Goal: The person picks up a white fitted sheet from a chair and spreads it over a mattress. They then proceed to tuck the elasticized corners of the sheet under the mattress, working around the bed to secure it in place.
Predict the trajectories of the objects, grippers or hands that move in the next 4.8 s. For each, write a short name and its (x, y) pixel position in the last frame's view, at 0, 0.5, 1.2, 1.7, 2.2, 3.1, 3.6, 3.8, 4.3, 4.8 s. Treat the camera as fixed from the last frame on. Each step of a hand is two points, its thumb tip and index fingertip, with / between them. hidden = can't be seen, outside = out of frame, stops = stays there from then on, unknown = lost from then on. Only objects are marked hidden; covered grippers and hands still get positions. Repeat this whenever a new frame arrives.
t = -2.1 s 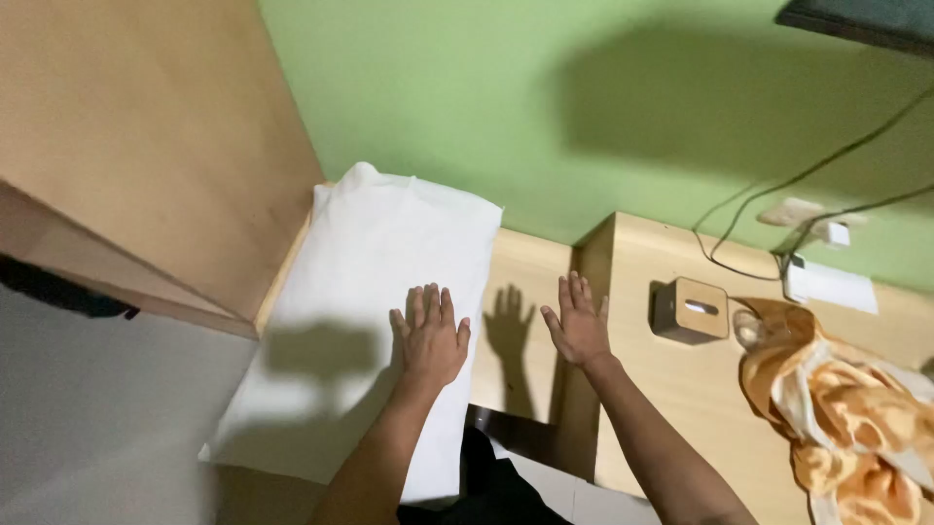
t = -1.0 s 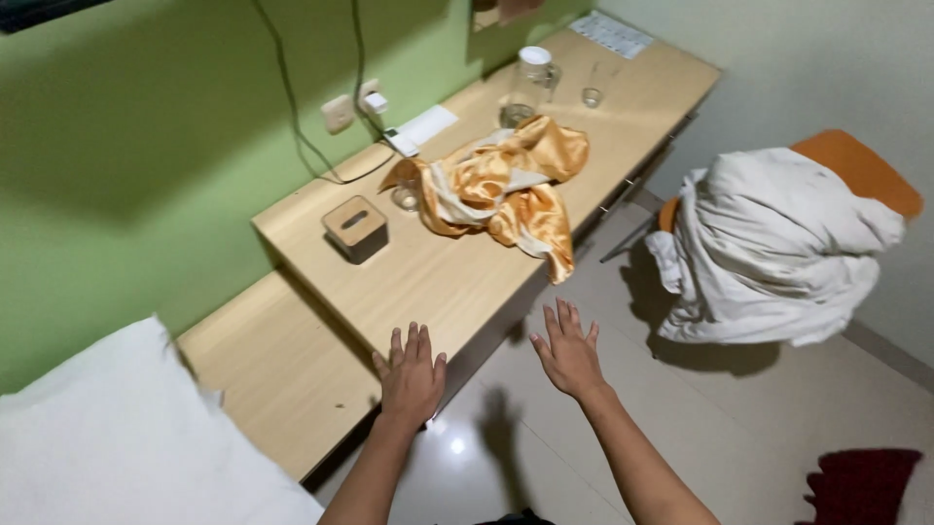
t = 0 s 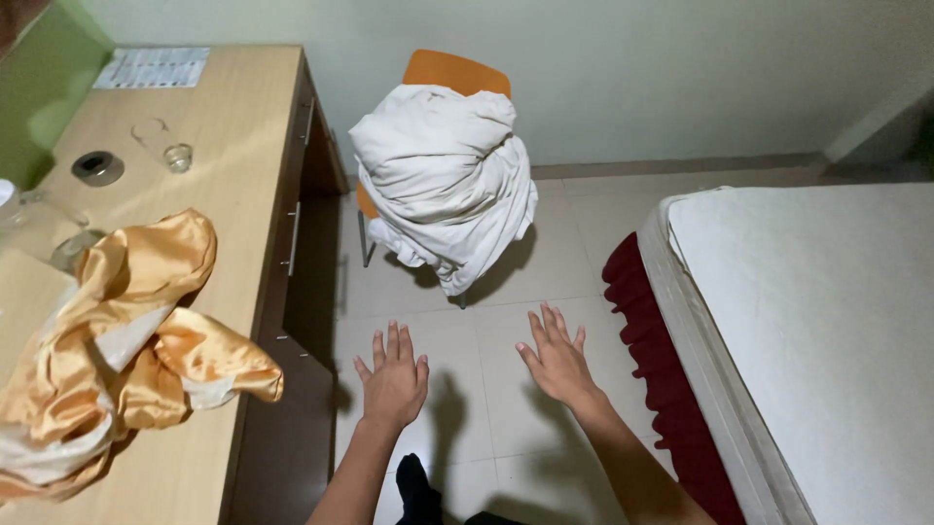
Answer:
white bed sheet: (442, 182) (442, 182) (442, 182) (442, 182) (442, 182) (442, 182) (442, 182) (482, 80) (483, 78) (482, 70)
left hand: (421, 359)/(400, 329) (386, 245)/(373, 221) (423, 129)/(413, 112) (455, 99)/(437, 85) (453, 67)/(431, 57) (447, 61)/(431, 59) (445, 76)/(428, 69) (447, 81)/(434, 78) (446, 74)/(437, 74) (440, 74)/(435, 62)
right hand: (521, 345)/(536, 312) (485, 256)/(506, 238) (521, 145)/(536, 135) (519, 99)/(533, 80) (494, 87)/(500, 57) (478, 64)/(478, 47) (469, 71)/(467, 56) (470, 69)/(463, 55) (473, 67)/(468, 68) (478, 50)/(473, 50)

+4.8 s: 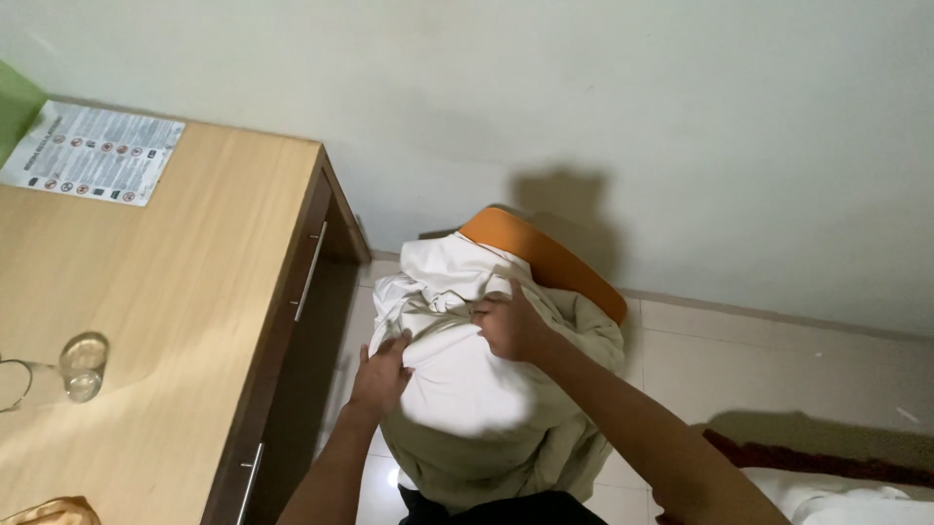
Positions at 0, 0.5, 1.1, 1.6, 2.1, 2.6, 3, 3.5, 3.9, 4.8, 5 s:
white bed sheet: (489, 379) (494, 386) (472, 399) (463, 418) (446, 442) (480, 433) (530, 493) outside outside outside outside
left hand: (411, 369)/(406, 333) (456, 375)/(450, 350) (426, 386)/(431, 363) (406, 421)/(414, 388) (402, 475)/(412, 444) (440, 523)/(468, 498) outside outside outside unknown
right hand: (486, 336)/(478, 325) (493, 375)/(495, 361) (514, 386)/(523, 372) (539, 449)/(543, 441) outside/(566, 483) outside outside outside unknown

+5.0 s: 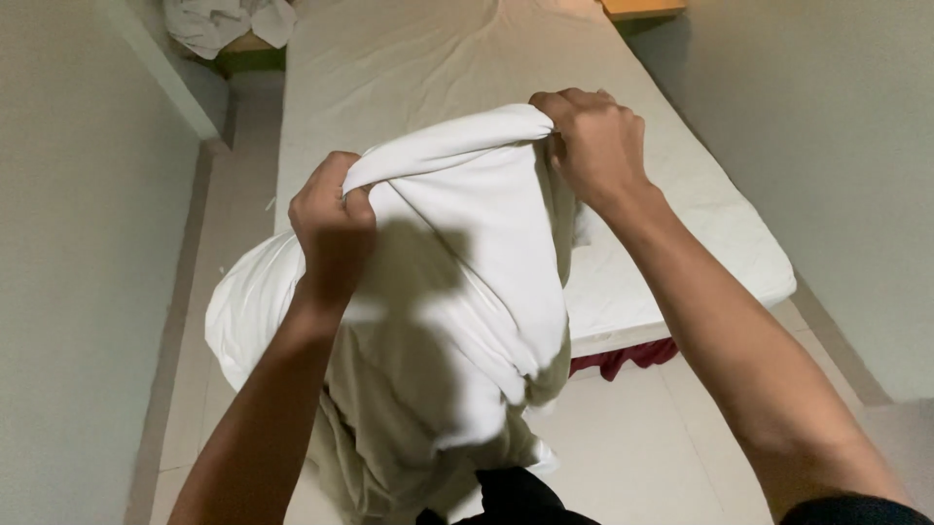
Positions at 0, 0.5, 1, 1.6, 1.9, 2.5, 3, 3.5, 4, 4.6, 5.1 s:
white bed sheet: (416, 306) (428, 303) (424, 313) (429, 329) (422, 339) (428, 344) stops
left hand: (348, 186)/(360, 170) (392, 162)/(393, 147) (380, 180)/(384, 158) (382, 202)/(383, 183) (394, 213)/(393, 193) (402, 252)/(386, 226) (425, 283)/(411, 256) (433, 335)/(414, 303) (441, 462)/(412, 420) outside outside
right hand: (562, 131)/(537, 104) (548, 130)/(527, 112) (534, 144)/(509, 128) (511, 172)/(493, 153) (499, 183)/(494, 167) (493, 243)/(502, 216) (493, 281)/(505, 254) (520, 328)/(530, 296) (543, 436)/(547, 393) outside/(584, 501) outside

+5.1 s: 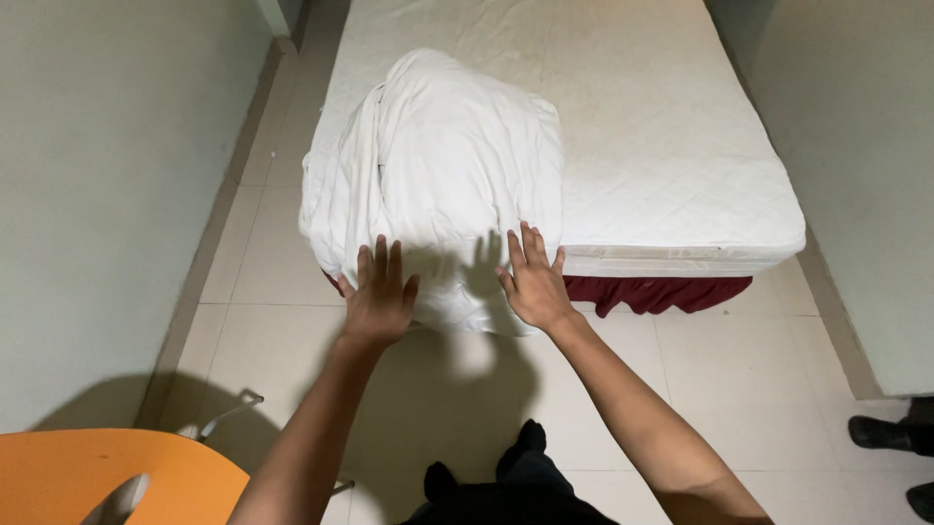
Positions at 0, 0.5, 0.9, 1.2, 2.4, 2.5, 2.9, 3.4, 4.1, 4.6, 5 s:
left hand: (415, 279)/(393, 243) (496, 271)/(468, 240) (499, 263)/(470, 229) (452, 227)/(420, 204) (393, 165)/(364, 168) (396, 168)/(367, 173) (392, 162)/(369, 170) (392, 171)/(367, 172) (397, 174)/(375, 170) (404, 167)/(384, 166) (407, 140)/(382, 126)
right hand: (498, 271)/(514, 233) (544, 268)/(554, 226) (545, 249)/(549, 209) (500, 209)/(498, 175) (396, 143)/(377, 126) (395, 143)/(374, 128) (389, 147)/(370, 137) (386, 136)/(366, 136) (393, 115)/(383, 119) (405, 113)/(392, 115) (416, 102)/(405, 91)

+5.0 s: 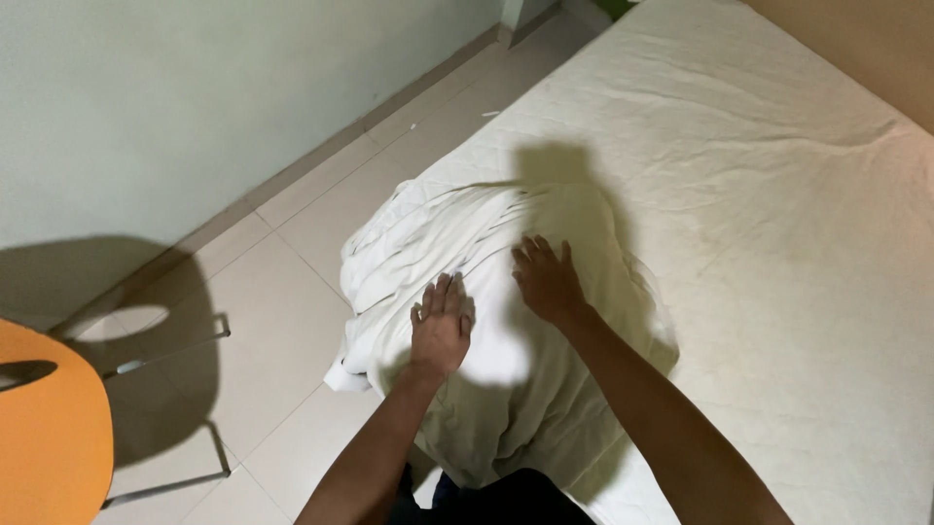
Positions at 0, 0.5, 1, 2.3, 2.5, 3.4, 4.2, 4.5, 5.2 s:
white bed sheet: (493, 332) (493, 332) (493, 332) (493, 332) (502, 300) (498, 307) (488, 339) (478, 349) (445, 396)
left hand: (465, 317)/(454, 275) (554, 334)/(553, 292) (622, 391)/(635, 350) (566, 303)/(577, 277) (564, 295)/(567, 286) (548, 284)/(552, 281) (546, 301)/(561, 294) (518, 334)/(541, 327) (391, 459)/(415, 448)
right hand: (517, 274)/(518, 249) (606, 332)/(629, 305) (672, 420)/(711, 401) (569, 337)/(627, 325) (554, 341)/(607, 328) (593, 355)/(602, 337) (617, 377)/(638, 356) (592, 422)/(612, 393) outside/(483, 520)

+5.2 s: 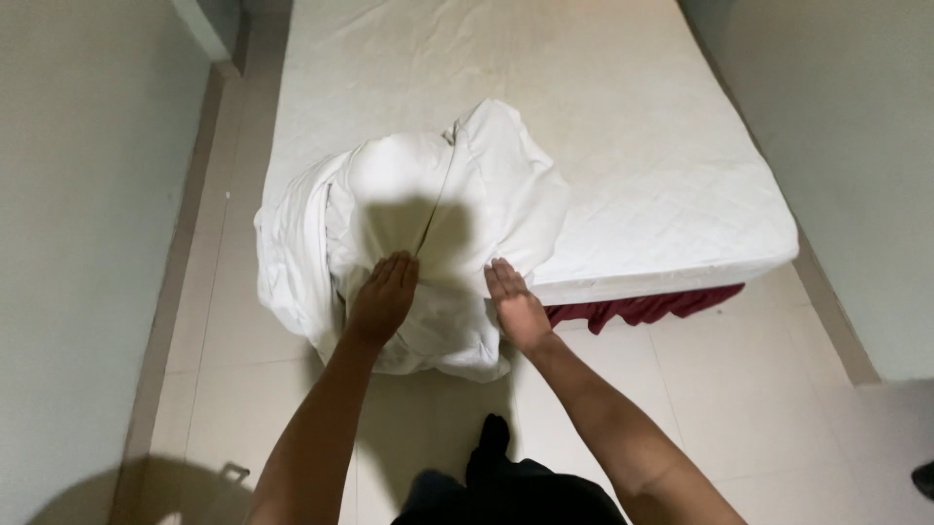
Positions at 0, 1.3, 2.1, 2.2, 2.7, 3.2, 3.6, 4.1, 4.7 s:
white bed sheet: (409, 245) (433, 375) stops
left hand: (406, 284)/(411, 260) (476, 477)/(456, 430) (213, 483)/(174, 445) (173, 485)/(131, 448) (119, 458)/(84, 428) (115, 369)/(82, 349) (111, 306)/(84, 287) (24, 245)/(7, 228) (31, 163)/(13, 142)
right hand: (509, 301)/(490, 266) (556, 469)/(573, 424) (319, 451)/(336, 396) (278, 445)/(295, 389) (185, 403)/(194, 352) (204, 320)/(210, 280) (161, 269)/(169, 233) (81, 219)/(105, 187) (92, 142)/(113, 114)

